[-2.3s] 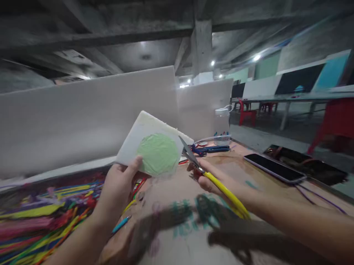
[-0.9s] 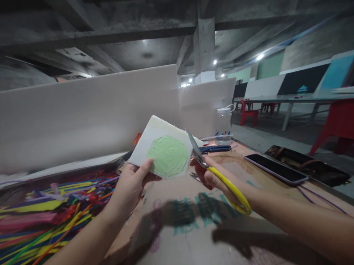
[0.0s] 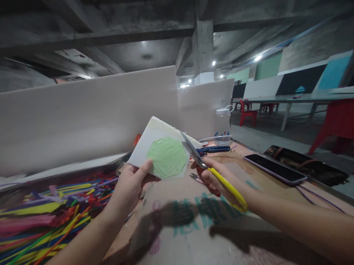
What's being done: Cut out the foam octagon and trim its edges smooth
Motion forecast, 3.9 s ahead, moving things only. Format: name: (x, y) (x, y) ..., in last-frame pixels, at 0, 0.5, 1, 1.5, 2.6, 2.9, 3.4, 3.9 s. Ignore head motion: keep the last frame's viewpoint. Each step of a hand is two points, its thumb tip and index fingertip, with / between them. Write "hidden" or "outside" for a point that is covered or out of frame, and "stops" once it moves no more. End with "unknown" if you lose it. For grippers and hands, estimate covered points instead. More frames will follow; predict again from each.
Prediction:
white foam piece with green octagon: (165, 152) (164, 152) (162, 158) (163, 158) (159, 157) (161, 159) (166, 163) (166, 164)
scissors with yellow and red handles: (207, 169) (206, 169) (205, 173) (203, 177) (199, 179) (204, 178) (206, 174) (206, 173)
left hand: (153, 159)/(151, 149) (151, 158)/(151, 151) (148, 163)/(149, 160) (149, 160)/(153, 155) (160, 166)/(161, 163) (162, 168)/(163, 167) (166, 173)/(168, 169) (162, 174)/(166, 166)

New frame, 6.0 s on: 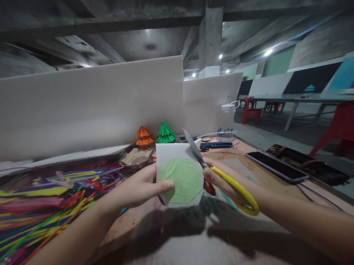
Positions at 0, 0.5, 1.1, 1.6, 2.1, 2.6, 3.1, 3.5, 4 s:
white foam piece with green octagon: (180, 177) (166, 161) (162, 154) (165, 156) (165, 157) (164, 157) (171, 167) (171, 169) (175, 182)
scissors with yellow and red handles: (210, 169) (210, 169) (205, 170) (206, 171) (207, 174) (206, 174) (207, 177) (206, 176) (204, 179)
left hand: (176, 184)/(177, 180) (162, 159)/(163, 155) (156, 153)/(153, 150) (161, 156)/(158, 155) (161, 157)/(157, 155) (160, 157)/(157, 156) (166, 168)/(164, 165) (165, 168)/(164, 165) (171, 178)/(173, 168)
right hand: (203, 173)/(198, 176) (200, 168)/(195, 173) (198, 176)/(189, 167) (198, 175)/(190, 171) (194, 177)/(192, 176) (191, 178)/(192, 177) (195, 180)/(196, 183) (191, 181)/(195, 184) (189, 185)/(197, 188)

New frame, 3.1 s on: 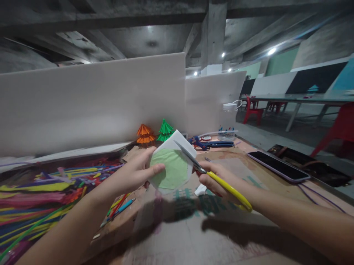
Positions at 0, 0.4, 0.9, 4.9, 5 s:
white foam piece with green octagon: (172, 164) (171, 165) (176, 178) (157, 157) (159, 159)
scissors with yellow and red handles: (209, 174) (207, 174) (205, 176) (227, 148) (221, 146)
left hand: (167, 165)/(164, 161) (166, 165)/(165, 161) (172, 175)/(174, 165) (156, 152)/(153, 148) (157, 154)/(157, 150)
right hand: (196, 177)/(196, 180) (192, 177)/(196, 181) (190, 182)/(198, 185) (221, 154)/(219, 146) (211, 153)/(209, 143)

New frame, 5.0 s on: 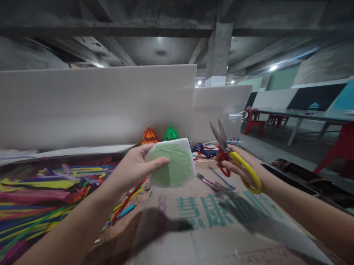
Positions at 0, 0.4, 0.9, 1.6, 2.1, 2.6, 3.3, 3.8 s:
white foam piece with green octagon: (171, 163) (183, 172) (167, 151) (173, 154) (176, 156) (175, 156) (175, 157) (179, 161)
scissors with yellow and red handles: (231, 156) (221, 160) (217, 164) (216, 171) stops
left hand: (171, 159)/(168, 155) (178, 165)/(178, 159) (163, 151)/(161, 150) (170, 156)/(167, 154) (173, 159)/(171, 162) (173, 159)/(171, 160) (174, 159)/(172, 162) (178, 162)/(175, 163)
right hand: (221, 161)/(218, 152) (199, 162)/(200, 145) (212, 165)/(203, 161) (212, 173)/(198, 164) (214, 172)/(199, 164) (212, 170)/(199, 165) stops

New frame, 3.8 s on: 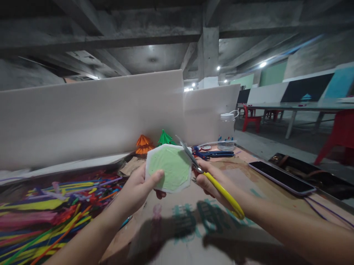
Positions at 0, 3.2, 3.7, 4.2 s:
white foam piece with green octagon: (169, 169) (156, 203) stops
right hand: (195, 176)/(186, 170) (161, 170)/(162, 164) (214, 225)/(220, 224) (233, 220)/(223, 220)

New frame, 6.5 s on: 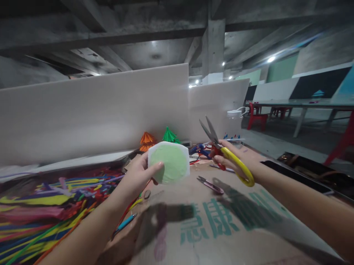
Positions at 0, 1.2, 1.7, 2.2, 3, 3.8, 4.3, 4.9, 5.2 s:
white foam piece with green octagon: (169, 163) (173, 164) (175, 166) (175, 167) (174, 167) (167, 162) (178, 177) (181, 166) (173, 163)
left hand: (165, 161)/(164, 153) (167, 162)/(167, 162) (171, 164)/(171, 163) (171, 165)/(171, 164) (170, 164)/(170, 163) (163, 158)/(162, 157) (172, 176)/(174, 167) (175, 169)/(174, 166) (164, 160)/(164, 158)

